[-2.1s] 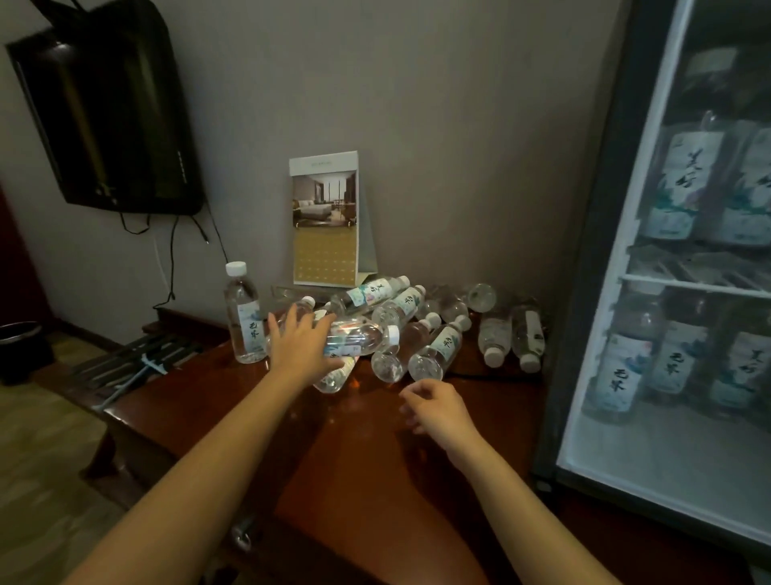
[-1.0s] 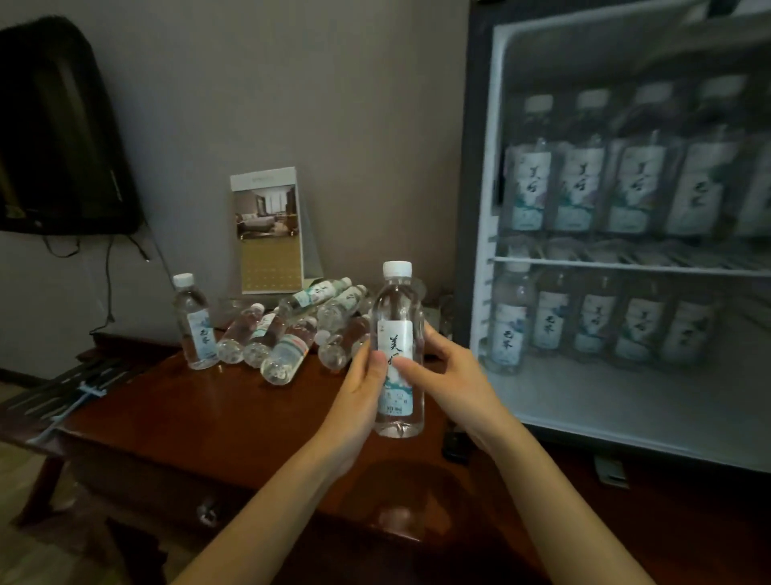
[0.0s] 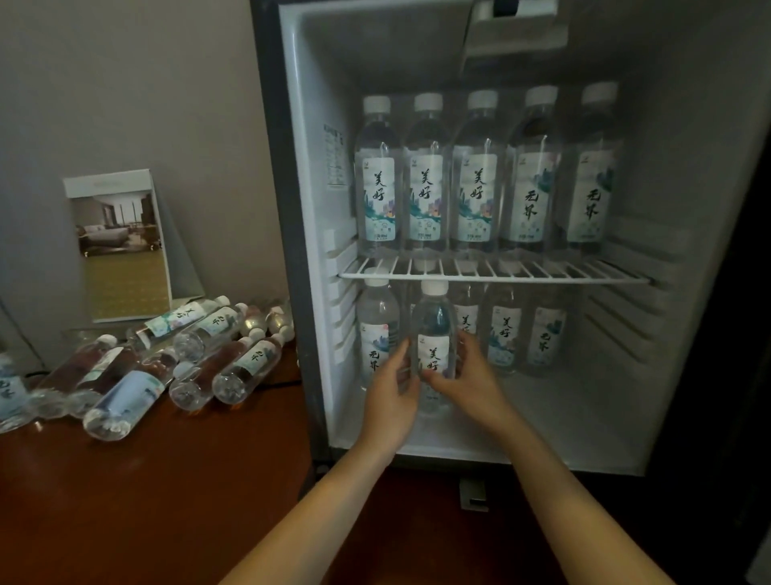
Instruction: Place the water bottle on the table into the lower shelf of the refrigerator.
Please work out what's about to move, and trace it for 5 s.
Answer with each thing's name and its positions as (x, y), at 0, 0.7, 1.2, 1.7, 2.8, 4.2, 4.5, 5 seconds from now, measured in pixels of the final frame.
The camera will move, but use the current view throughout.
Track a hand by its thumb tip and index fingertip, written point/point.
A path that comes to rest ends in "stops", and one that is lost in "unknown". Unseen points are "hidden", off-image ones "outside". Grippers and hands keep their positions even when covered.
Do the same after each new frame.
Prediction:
clear water bottle with white cap: (434, 346) (420, 335) stops
clear water bottle with white cap: (248, 369) (248, 369) (248, 369) (248, 369) (232, 391) (480, 369) (487, 360) (468, 341)
left hand: (423, 375)/(411, 335) (409, 389)/(404, 353) (328, 438)/(343, 429) (202, 408)/(210, 390) (213, 389)/(216, 395) (469, 410)/(463, 361) (480, 394)/(476, 351) (442, 390)/(440, 357)
right hand: (417, 373)/(439, 326) (410, 364)/(436, 325) (342, 376)/(338, 409) (249, 400)/(253, 391) (223, 405)/(220, 380) (459, 415)/(485, 361) (471, 396)/(486, 347) (463, 372)/(475, 336)

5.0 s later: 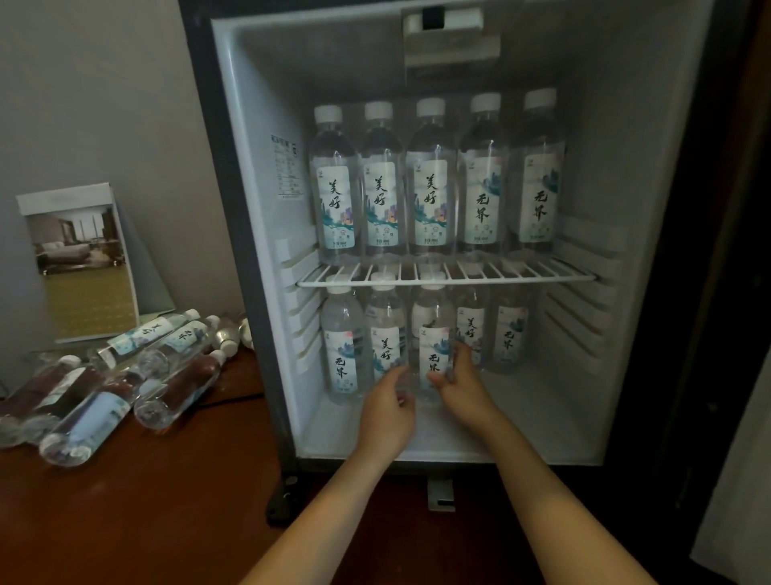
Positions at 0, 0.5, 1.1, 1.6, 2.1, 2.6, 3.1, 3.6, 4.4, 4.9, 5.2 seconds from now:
clear water bottle with white cap: (183, 388) (183, 388) (183, 388) (181, 384) (188, 399) (219, 382) (186, 406) (220, 468) (488, 371) (478, 346) (472, 343)
left hand: (409, 393)/(407, 360) (402, 394)/(405, 365) (211, 423)/(225, 413) (174, 406)/(148, 386) (166, 391)/(152, 410) (195, 408)/(198, 394) (195, 472)/(187, 405) (234, 554)/(229, 453) (495, 436)/(484, 380) (468, 400)/(457, 370) (468, 407)/(462, 364)
right hand: (430, 374)/(441, 337) (434, 374)/(453, 350) (260, 416)/(255, 435) (190, 427)/(184, 419) (208, 405)/(218, 394) (195, 400)/(232, 367) (156, 446)/(181, 402) (176, 531)/(215, 456) (464, 405)/(489, 363) (459, 370)/(481, 339) (451, 363)/(475, 333)

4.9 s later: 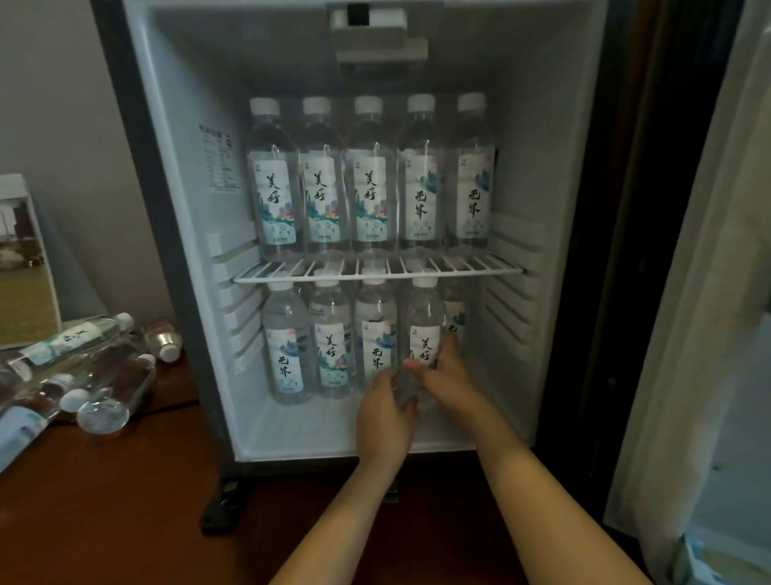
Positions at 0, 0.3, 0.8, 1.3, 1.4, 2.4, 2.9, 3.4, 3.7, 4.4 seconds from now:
clear water bottle with white cap: (118, 394) (118, 394) (118, 394) (118, 394) (118, 394) (117, 404) (127, 392) (90, 402) (82, 414) (300, 408)
left hand: (413, 393)/(403, 364) (413, 400)/(407, 358) (396, 400)/(406, 375) (144, 429)/(160, 418) (89, 440)/(102, 429) (83, 395)/(114, 398) (116, 402)/(141, 389) (90, 393)/(99, 372) (94, 414)/(95, 389) (323, 436)/(309, 361)
right hand: (405, 364)/(426, 334) (398, 358)/(421, 328) (410, 356)/(424, 350) (187, 402)/(185, 433) (126, 426)/(125, 459) (124, 393)/(146, 382) (114, 417)/(141, 376) (51, 454)/(102, 385) (70, 469)/(111, 406) (291, 465)/(317, 385)

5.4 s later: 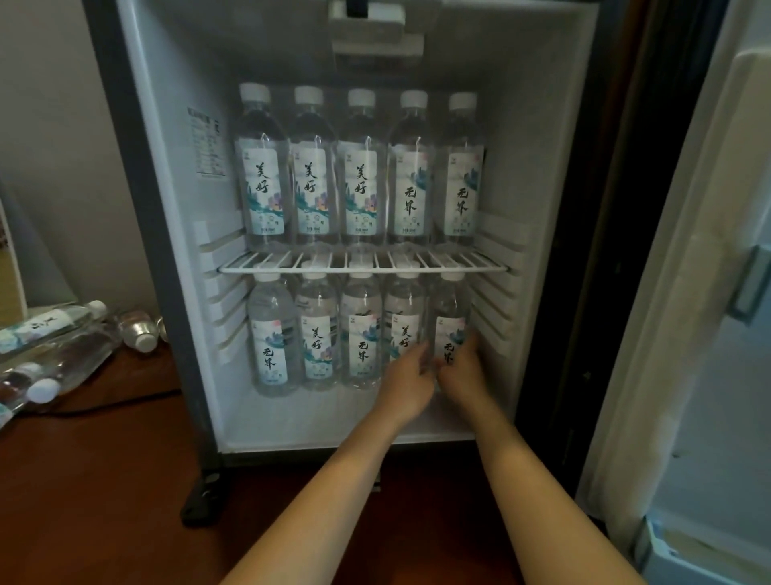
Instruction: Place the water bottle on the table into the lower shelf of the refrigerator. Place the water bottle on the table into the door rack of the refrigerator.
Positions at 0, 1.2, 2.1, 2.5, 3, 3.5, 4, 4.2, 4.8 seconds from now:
clear water bottle with white cap: (12, 392) (12, 392) (13, 418) (49, 429) (76, 414) (42, 431) (176, 399) (283, 338) outside
left hand: (430, 365)/(433, 338) (98, 468)/(124, 452) outside outside/(8, 416) (20, 426)/(9, 400) outside/(15, 412) (117, 380)/(144, 350) (232, 322)/(260, 290) unknown
right hand: (439, 365)/(455, 332) (172, 423)/(158, 444) (35, 423)/(27, 425) (43, 415)/(58, 410) (17, 459)/(77, 404) outside/(5, 415) (95, 490)/(143, 394) (209, 436)/(255, 340) outside

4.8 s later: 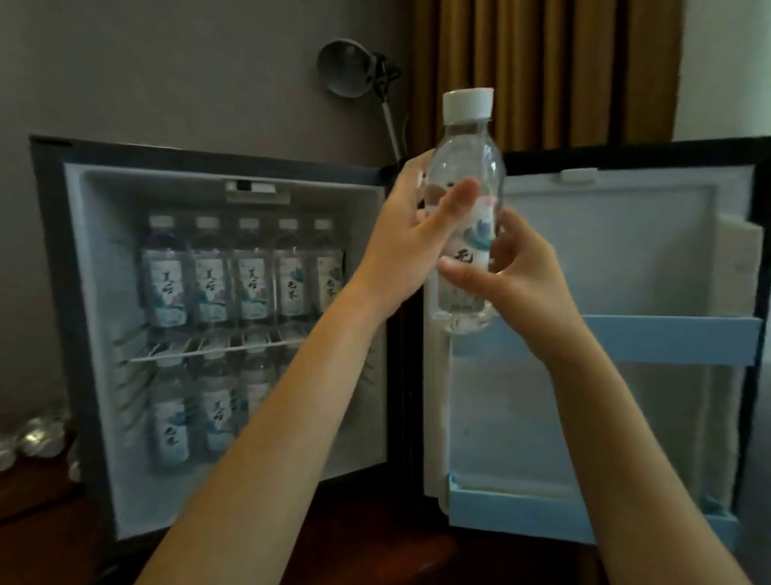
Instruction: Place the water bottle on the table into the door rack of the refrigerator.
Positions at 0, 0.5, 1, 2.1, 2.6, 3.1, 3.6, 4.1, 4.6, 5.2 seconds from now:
clear water bottle with white cap: (464, 211) (503, 225) (501, 255) hidden hidden hidden hidden hidden hidden hidden
clear water bottle with white cap: outside outside outside outside outside outside outside outside (171, 353) (520, 186)
left hand: (471, 188)/(454, 160) (521, 196)/(493, 166) (511, 229)/(478, 203) (13, 451)/(38, 439) outside outside outside outside (194, 417)/(137, 340) (537, 277)/(480, 180)
right hand: (433, 264)/(451, 215) (488, 255)/(494, 222) (486, 265)/(501, 234) (34, 466)/(32, 473) outside outside outside outside (151, 388)/(197, 306) (507, 234)/(538, 165)

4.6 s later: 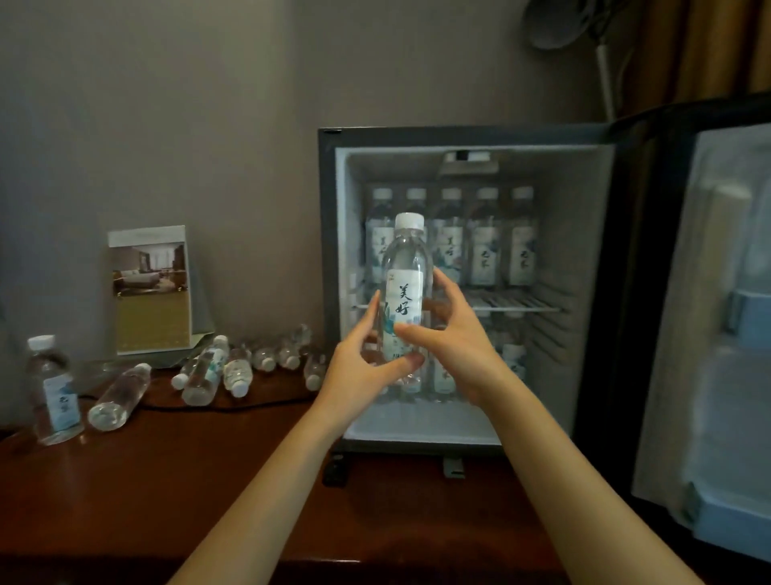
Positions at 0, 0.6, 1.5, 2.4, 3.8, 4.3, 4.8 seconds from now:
clear water bottle with white cap: (406, 302) outside outside outside hidden hidden hidden
left hand: (425, 356)/(382, 288) outside outside outside (281, 369)/(295, 355) (117, 436)/(96, 419) (143, 402)/(117, 386)
right hand: (395, 327)/(425, 265) outside outside outside (340, 366)/(329, 370) (164, 407)/(161, 401) (163, 418)/(161, 414)

